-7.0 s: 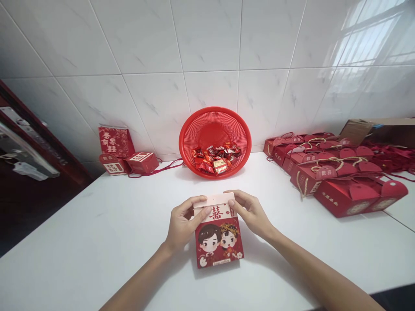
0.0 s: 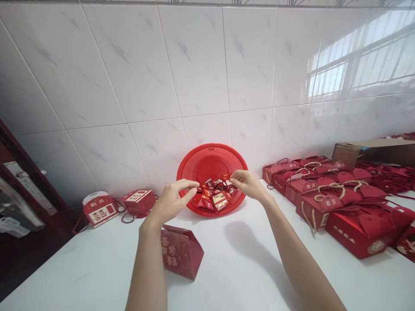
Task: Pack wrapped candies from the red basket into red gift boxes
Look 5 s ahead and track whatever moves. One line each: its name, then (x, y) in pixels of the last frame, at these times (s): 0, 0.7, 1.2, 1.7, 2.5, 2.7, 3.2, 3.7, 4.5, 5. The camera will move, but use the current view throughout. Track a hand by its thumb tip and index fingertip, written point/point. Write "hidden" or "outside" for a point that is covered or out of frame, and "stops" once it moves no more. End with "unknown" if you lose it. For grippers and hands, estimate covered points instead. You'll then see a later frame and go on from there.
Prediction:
red floral gift box with gold characters: (181, 251) (186, 250) (215, 244) (220, 244) stops
bunch of red wrapped candies: hidden hidden hidden hidden hidden hidden hidden hidden (197, 194) (191, 188)
left hand: (198, 187)/(200, 187) (198, 190)/(201, 187) (204, 215)/(208, 214) (210, 224)/(216, 217) (189, 213)/(191, 219) (191, 214)/(193, 217) (201, 213)/(205, 211) (206, 205)/(205, 205) (200, 196)/(200, 191) (195, 186)/(192, 182)
right hand: (230, 180)/(230, 183) (204, 213)/(210, 220) (224, 205)/(231, 212) (226, 209)/(233, 215) (235, 201)/(237, 204) (234, 194)/(234, 198) (225, 210)/(226, 213) stops

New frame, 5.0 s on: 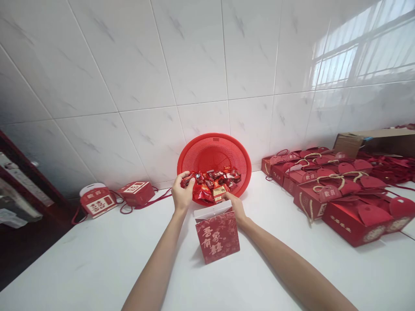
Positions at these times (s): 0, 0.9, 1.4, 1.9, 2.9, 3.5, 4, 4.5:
bunch of red wrapped candies: (187, 180) (198, 195) (204, 204) (231, 197) stops

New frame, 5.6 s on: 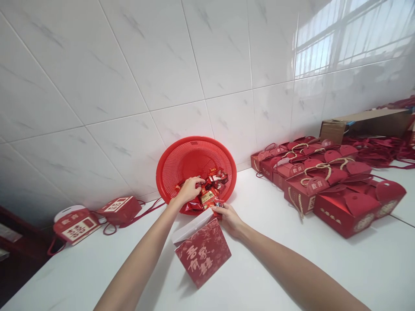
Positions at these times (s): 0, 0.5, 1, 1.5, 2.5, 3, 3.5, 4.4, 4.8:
left hand: (198, 187)/(206, 182) (204, 191)/(206, 188) (204, 204)/(211, 205) (208, 197)/(211, 194) (211, 184)/(215, 179) (207, 181)/(211, 175) (189, 170)/(191, 166) (168, 174)/(162, 163) (171, 177)/(159, 166)

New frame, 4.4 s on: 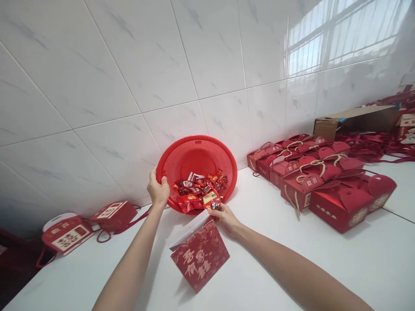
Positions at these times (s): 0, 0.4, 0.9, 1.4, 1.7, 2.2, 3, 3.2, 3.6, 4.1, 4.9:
gold and red candy packet: (210, 198) (210, 198) (210, 198) (215, 198) (198, 193) (176, 185) stops
red candy packet with white pattern: (190, 203) (190, 203) (190, 203) (190, 203) (190, 203) (191, 208) (185, 186) (180, 174) (183, 179) (187, 185) (187, 185)
left hand: (163, 177)/(157, 165) (166, 180)/(154, 169) (167, 184)/(165, 176) (215, 206)/(214, 194) (187, 181)/(187, 168) (190, 215)/(194, 201) (178, 179)/(178, 174) (172, 168)/(173, 166) (193, 185)/(197, 185) (213, 203)/(218, 202) (199, 195)/(203, 188)
right hand: (207, 212)/(209, 207) (207, 216)/(208, 210) (203, 220)/(203, 214) (200, 227)/(198, 222) (201, 228)/(199, 222) (207, 212)/(207, 208) (207, 211)/(208, 206) (207, 212)/(208, 206) (207, 212)/(208, 208) (207, 217)/(209, 213) (207, 213)/(208, 209)

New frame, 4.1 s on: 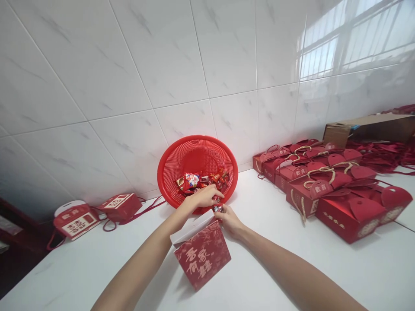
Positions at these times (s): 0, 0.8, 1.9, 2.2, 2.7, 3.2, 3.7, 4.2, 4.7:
bunch of red wrapped candies: (218, 208) (218, 206) (222, 210) (224, 211) (242, 219) (261, 220) (258, 222) (259, 226) (257, 230)
left hand: (217, 202)/(222, 201) (204, 193)/(208, 186) (174, 202)/(180, 192) (165, 225)/(174, 213) (166, 234)/(174, 223) (171, 232)/(185, 216) (172, 249)/(180, 245) (173, 249)/(181, 243) (173, 250)/(182, 239)
right hand: (211, 216)/(213, 212) (212, 211)/(212, 207) (213, 215)/(214, 210) (219, 217)/(219, 210) (234, 224)/(235, 216) (253, 224)/(255, 215) (250, 225)/(252, 218) (251, 230)/(252, 224) (248, 233)/(250, 227)

